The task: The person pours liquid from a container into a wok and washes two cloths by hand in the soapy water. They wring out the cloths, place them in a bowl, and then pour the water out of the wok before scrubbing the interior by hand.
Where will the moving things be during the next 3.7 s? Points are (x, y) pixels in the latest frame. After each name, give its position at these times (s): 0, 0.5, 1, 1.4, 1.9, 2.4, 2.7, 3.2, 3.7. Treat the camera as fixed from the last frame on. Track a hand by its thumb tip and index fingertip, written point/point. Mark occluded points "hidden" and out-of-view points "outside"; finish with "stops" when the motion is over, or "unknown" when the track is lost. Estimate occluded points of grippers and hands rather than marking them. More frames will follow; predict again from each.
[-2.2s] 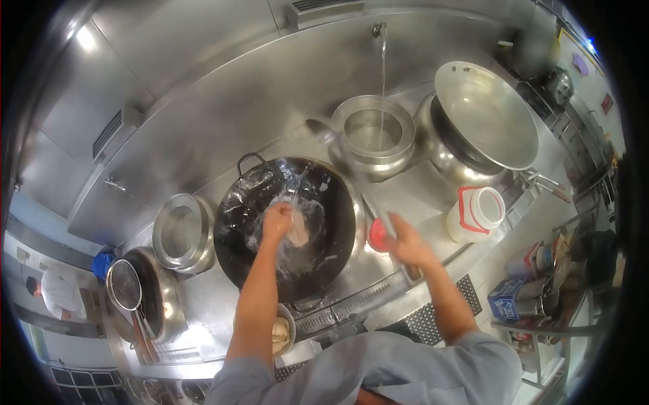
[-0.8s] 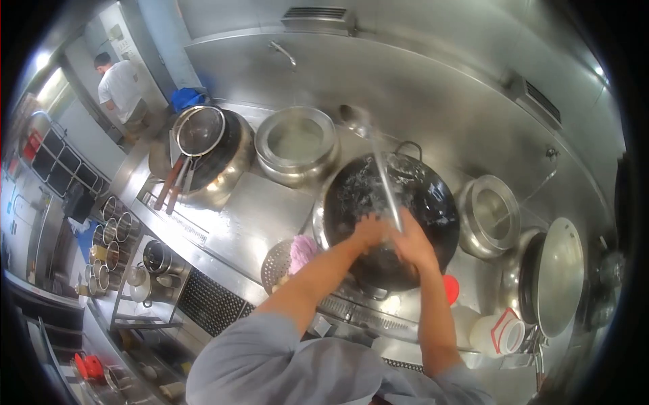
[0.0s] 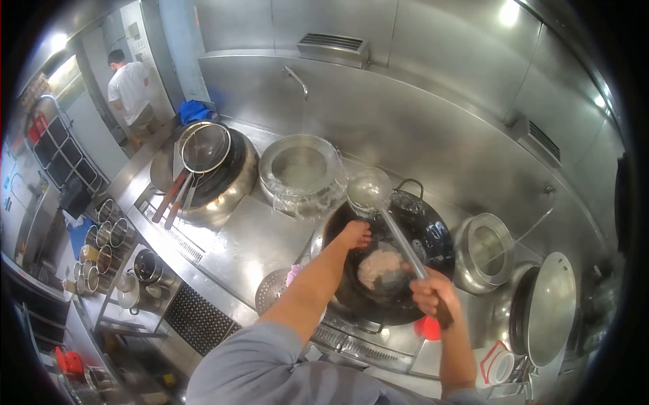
long steel ladle: (398, 237) (333, 184) (366, 220) (404, 228) (319, 192) (401, 237) (399, 228) (321, 194) (401, 240)
pale pinkish-beige cloth: (379, 267) (360, 258) (370, 272) (371, 263) (370, 266) (370, 268) (367, 274) (371, 266) (376, 256)
left hand: (368, 225)/(370, 227) (387, 276)/(390, 259) (384, 253)/(384, 250) (396, 247)/(389, 236) (386, 265)/(389, 252) (381, 230)/(381, 232) (384, 242)/(383, 236) (386, 269)/(386, 249) (376, 228)/(377, 231)
right hand: (423, 282)/(411, 271) (339, 210)/(340, 206) (389, 250)/(374, 242) (415, 289)/(414, 266) (335, 197)/(327, 198) (421, 275)/(404, 263) (406, 287)/(408, 261) (332, 198)/(324, 198) (420, 278)/(406, 263)

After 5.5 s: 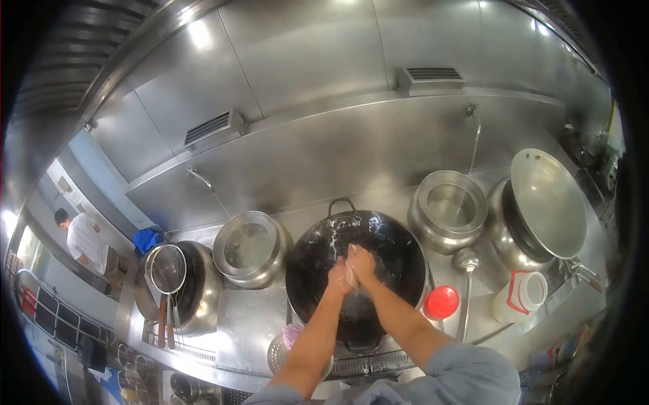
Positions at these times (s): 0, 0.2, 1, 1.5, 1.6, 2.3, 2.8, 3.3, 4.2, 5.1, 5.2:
pale pinkish-beige cloth: (350, 272) (345, 267) (346, 257) (347, 272) (348, 260) (359, 260) (356, 260) (343, 317) (473, 328) (477, 331) (477, 331)
small dark grey cloth: (343, 293) (343, 293) (343, 293) (343, 293) (343, 293) (343, 293) (343, 293) (343, 293) (349, 277) (362, 290) (351, 281)
left hand: (354, 270)/(350, 266) (340, 260)/(338, 256) (356, 269)/(353, 265) (343, 258)/(341, 257) (346, 245)/(346, 243) (358, 258)/(361, 252) (354, 252)/(360, 255) (379, 267)/(374, 277) (356, 287)/(357, 275) (366, 274)/(360, 273) (364, 272)/(358, 271)
right hand: (345, 249)/(345, 251) (347, 253)/(351, 252) (344, 248)/(345, 255) (358, 271)/(355, 261) (352, 268)/(347, 259) (362, 246)/(359, 243) (345, 260)/(344, 268) (333, 320)/(330, 311) (473, 315)/(479, 306) (351, 266)/(353, 269) (349, 266)/(350, 270)

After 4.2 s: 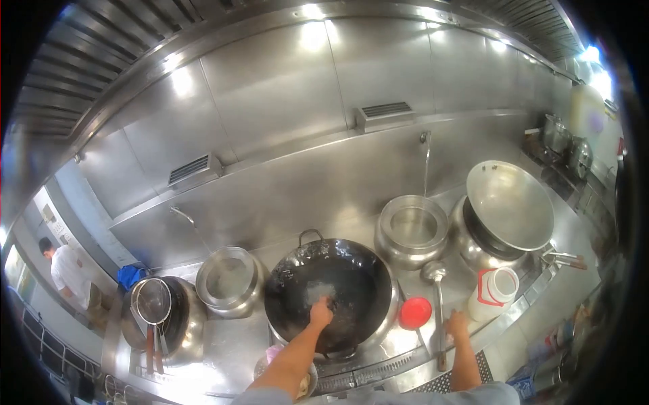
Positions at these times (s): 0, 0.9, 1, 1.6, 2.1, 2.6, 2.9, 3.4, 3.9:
small dark grey cloth: (320, 295) (333, 307) (323, 300) (331, 290) (321, 291) (332, 300) (324, 284) (322, 283) (323, 325)
left hand: (330, 307)/(330, 296) (338, 294)/(333, 294) (335, 293)/(331, 293) (324, 292)/(324, 293) (332, 286)/(330, 290) (326, 291)/(319, 285) (326, 289)/(329, 287) (321, 267)/(330, 262) (350, 282)/(349, 287)
right hand: (448, 319)/(452, 310) (321, 285)/(325, 289) (320, 285)/(322, 289) (335, 286)/(336, 284) (317, 280)/(319, 286) (333, 291)/(339, 292) (331, 266)/(327, 270) (320, 273)/(318, 275) (319, 325)/(323, 321)

